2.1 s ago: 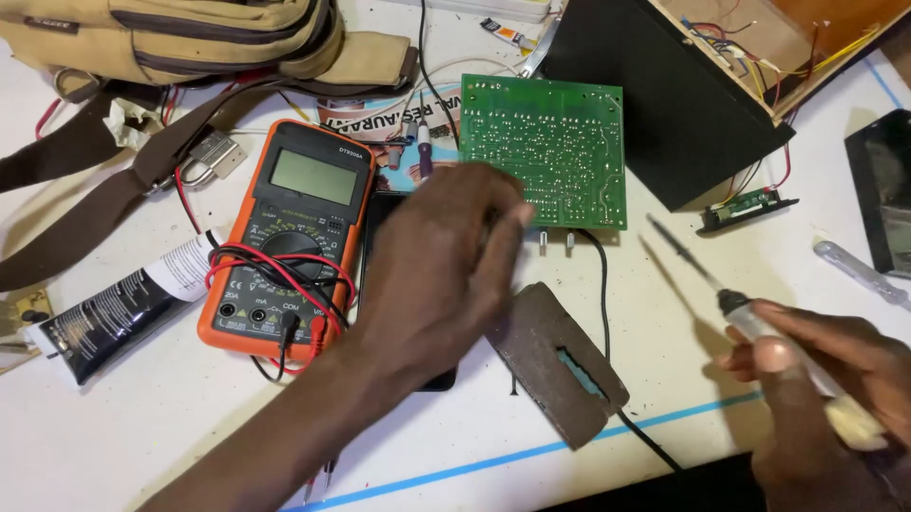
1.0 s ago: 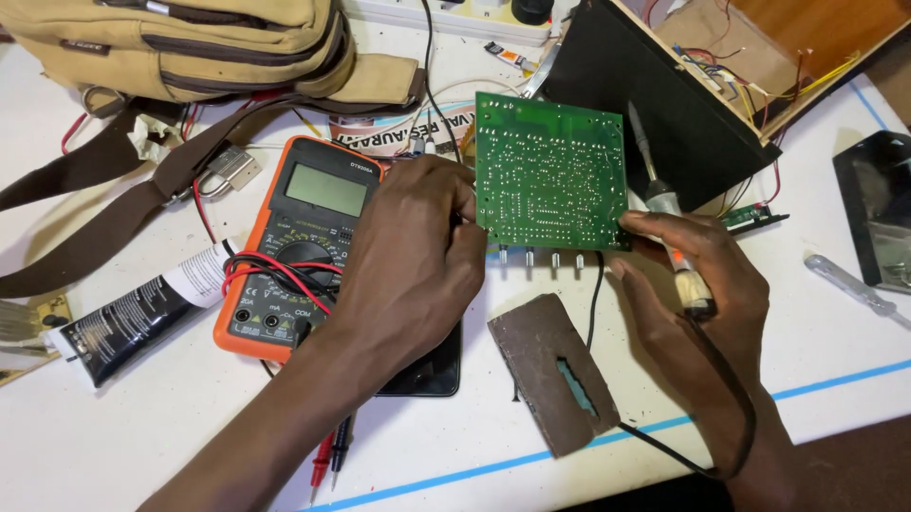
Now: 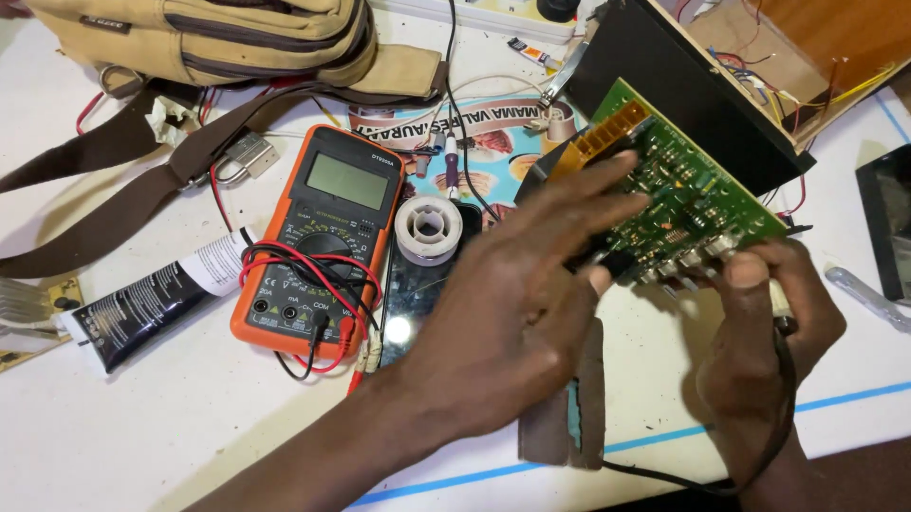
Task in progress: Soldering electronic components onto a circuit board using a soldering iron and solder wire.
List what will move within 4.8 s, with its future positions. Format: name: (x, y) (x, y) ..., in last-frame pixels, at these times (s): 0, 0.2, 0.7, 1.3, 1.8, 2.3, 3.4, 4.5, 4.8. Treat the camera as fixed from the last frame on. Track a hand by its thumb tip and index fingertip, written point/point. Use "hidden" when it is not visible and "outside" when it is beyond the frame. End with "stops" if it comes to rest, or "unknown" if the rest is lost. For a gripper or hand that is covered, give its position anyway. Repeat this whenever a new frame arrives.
green circuit board: (666, 192) (666, 194) (673, 181) (676, 185) (682, 228) (697, 230) (628, 191) (615, 187) (618, 187)
soldering iron: (781, 316) (787, 295) (814, 277) (827, 275) (863, 278) (816, 234) (677, 314) (742, 289) (780, 357)
left hand: (599, 275)/(648, 201) (526, 210)/(561, 192) (549, 226)/(566, 141) (551, 225)/(585, 144) (567, 240)/(607, 166) (647, 332)/(646, 230) (540, 187)/(568, 135) (534, 189)/(549, 127) (530, 194)/(559, 126)
right hand: (743, 261)/(727, 275) (750, 252)/(735, 255) (775, 240)/(778, 228) (788, 237)/(793, 229) (813, 233)/(822, 243) (842, 226)/(799, 204) (688, 348)/(708, 299) (764, 328)/(766, 277) (817, 355)/(725, 358)

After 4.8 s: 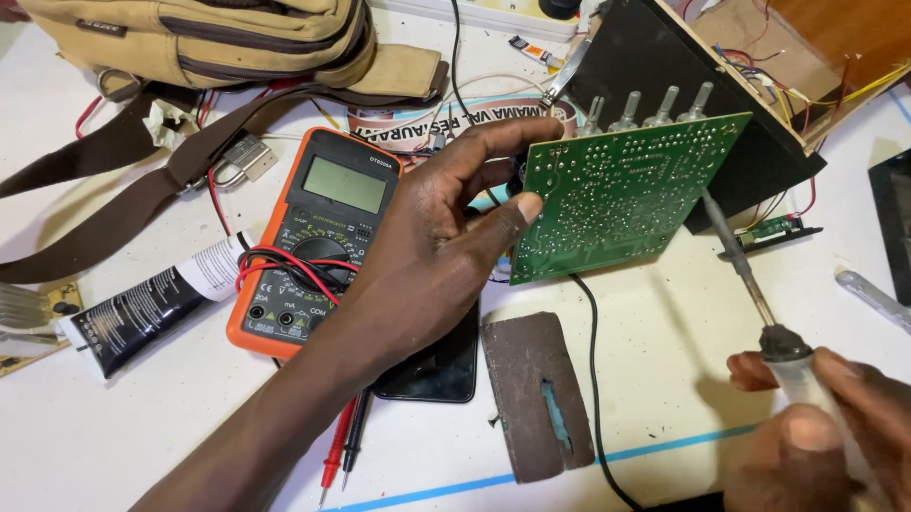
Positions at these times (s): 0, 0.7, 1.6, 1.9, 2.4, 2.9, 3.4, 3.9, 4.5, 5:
green circuit board: (622, 196) (595, 183) (604, 196) (602, 202) (616, 224) (636, 242) (608, 271) (616, 263) (644, 234) (639, 225)
soldering iron: (791, 367) (844, 377) (778, 367) (770, 377) (817, 361) (732, 283) (710, 197) (691, 332) (761, 294) (719, 287)
white solder wire spool: (421, 240) (421, 240) (421, 240) (421, 240) (421, 240) (421, 240) (421, 240) (427, 238) (535, 278) (538, 289)
brown torn sanding pad: (538, 397) (538, 397) (538, 397) (538, 397) (538, 397) (538, 399) (506, 389) (542, 395) stops
left hand: (532, 202)/(561, 132) (514, 175)/(523, 138) (519, 190)/(528, 127) (518, 199)/(523, 144) (543, 232)/(507, 203) (559, 224)/(509, 282) (697, 468)/(626, 434) (441, 279)/(430, 216) (595, 305)/(583, 281) (612, 315)/(604, 326)
right hand: (830, 365)/(734, 367) (867, 408)/(883, 368) (790, 414)/(781, 358) (791, 433)/(771, 368) (798, 446)/(810, 347) (624, 336)/(703, 276) (685, 259)/(678, 196) (655, 369)/(654, 350) (686, 344)/(745, 302) (669, 324)/(707, 301)

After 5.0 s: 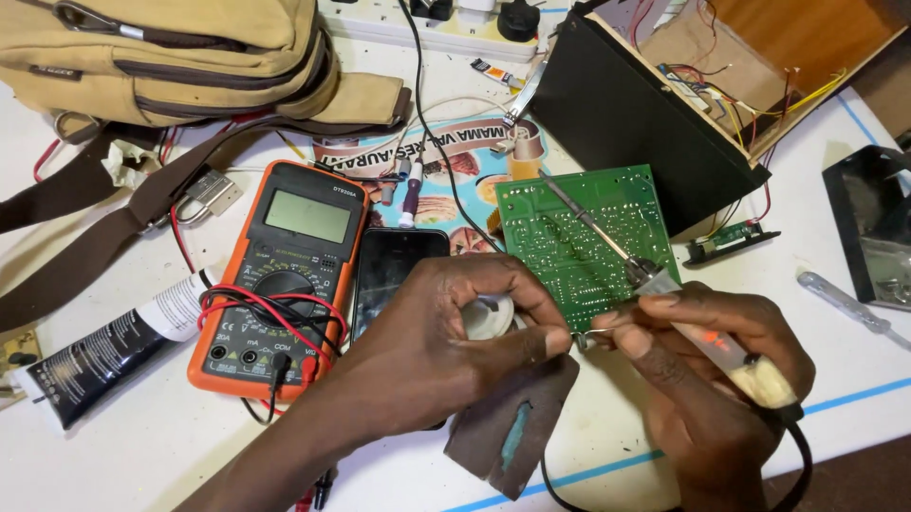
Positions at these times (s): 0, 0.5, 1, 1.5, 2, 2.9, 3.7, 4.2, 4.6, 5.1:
green circuit board: (587, 245) (586, 252) (603, 276) (612, 280) (604, 289) stops
soldering iron: (672, 299) (715, 301) (731, 281) (707, 328) (703, 332) (691, 342) (688, 339) (688, 341) (684, 342) (699, 340)
white solder wire spool: (485, 316) (432, 254) (437, 267) (431, 266) (439, 273) (446, 283) (447, 287) (451, 287) (449, 287) (453, 293)
left hand: (566, 334)/(560, 345) (500, 250)/(487, 265) (510, 274)/(485, 285) (498, 274)/(475, 292) (490, 276)/(475, 299) (490, 280)/(478, 306) (487, 283)/(478, 306) (487, 284)/(478, 307) (488, 283)/(479, 303) (505, 286)/(485, 306)
right hand: (628, 336)/(662, 312) (714, 336)/(733, 292) (748, 295)/(757, 263) (736, 329)/(712, 344) (730, 346)/(726, 322) (718, 363)/(716, 331) (714, 349)/(713, 331) (713, 366)/(717, 334) (710, 368)/(715, 332) (725, 360)/(724, 335)

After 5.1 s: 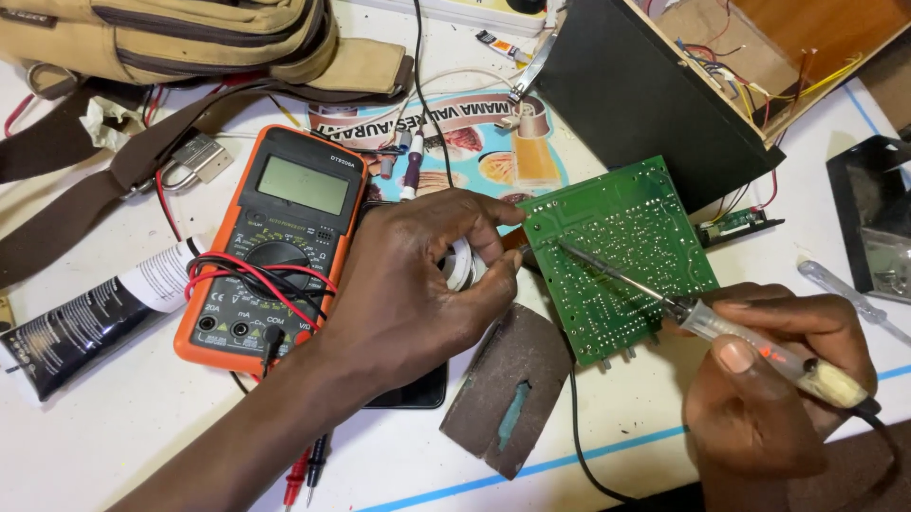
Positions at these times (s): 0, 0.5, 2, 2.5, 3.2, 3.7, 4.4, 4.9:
green circuit board: (618, 260) (617, 260) (620, 257) (622, 258) (624, 258) (620, 258) (562, 169) (567, 162)
soldering iron: (706, 321) (703, 320) (723, 315) (718, 316) (717, 315) (739, 303) (621, 214) (677, 164)
white solder wire spool: (458, 265) (461, 264) (490, 273) (492, 273) (494, 273) (484, 274) (416, 122) (456, 177)
left hand: (513, 258)/(491, 278) (514, 253)/(499, 276) (531, 254)/(514, 268) (530, 255)/(512, 266) (532, 255)/(513, 267) (531, 254)/(509, 269) (462, 114)/(456, 134) (507, 157)/(493, 185)
right hand: (733, 341)/(732, 317) (729, 349)/(733, 314) (781, 325)/(733, 340) (761, 320)/(732, 325) (744, 335)/(741, 311) (734, 351)/(730, 307) (603, 226)/(590, 203) (673, 164)/(696, 145)

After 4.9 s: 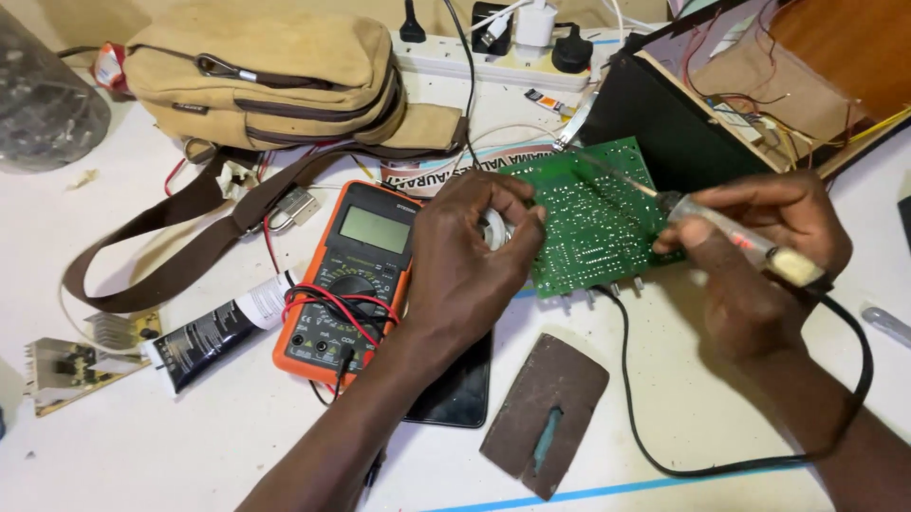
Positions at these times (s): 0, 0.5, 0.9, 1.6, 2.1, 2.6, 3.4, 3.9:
soldering iron: (695, 218) (681, 236) (672, 236) (667, 238) (670, 239) (670, 238) (680, 238) (679, 236)
white solder wire spool: (494, 229) (493, 233) (490, 235) (490, 235) (490, 234) (490, 235) (512, 236) (513, 237)
right hand: (689, 218)/(714, 201) (682, 238)/(696, 224) (676, 236)/(687, 226) (668, 243)/(682, 227) (669, 243)/(684, 229) (672, 239)/(684, 228) (685, 234)/(697, 227) (685, 235)/(696, 226)

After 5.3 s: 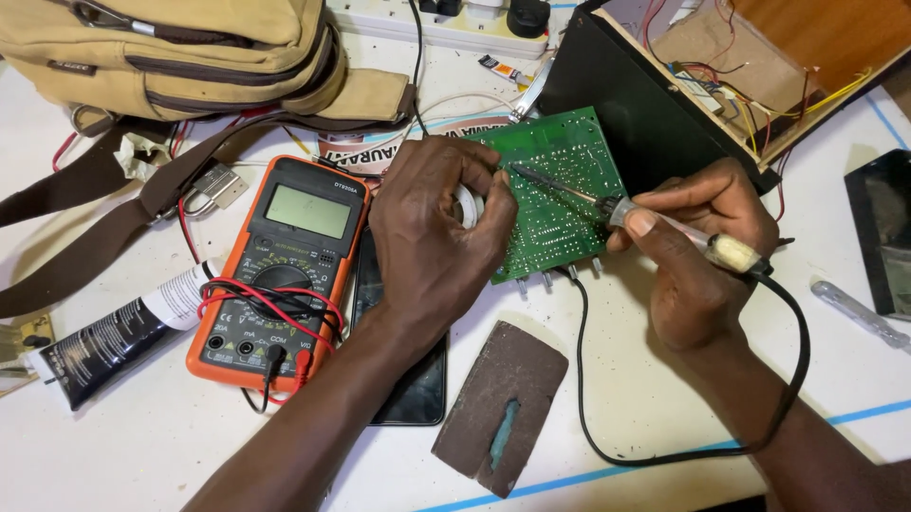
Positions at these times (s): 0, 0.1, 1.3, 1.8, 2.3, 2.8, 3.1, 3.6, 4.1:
green circuit board: (552, 195) (555, 195) (551, 194) (553, 193) (554, 195) (552, 195) (554, 196) (551, 193) (520, 202)
soldering iron: (633, 216) (636, 216) (641, 212) (643, 214) (652, 213) (648, 212) (645, 211) (651, 209) (651, 191)
left hand: (498, 177)/(488, 202) (499, 179)/(489, 204) (501, 185)/(494, 209) (500, 184)/(490, 210) (510, 186)/(494, 207) (508, 184)/(495, 210) (508, 185)/(494, 210) (502, 182)/(489, 205) (516, 186)/(495, 212)
right hand: (637, 211)/(654, 209) (637, 213)/(655, 209) (645, 206)/(665, 204) (648, 207)/(662, 204) (659, 204)/(674, 201) (654, 207)/(672, 203) (654, 206)/(667, 204) (657, 202)/(672, 199) (665, 190)/(659, 162)

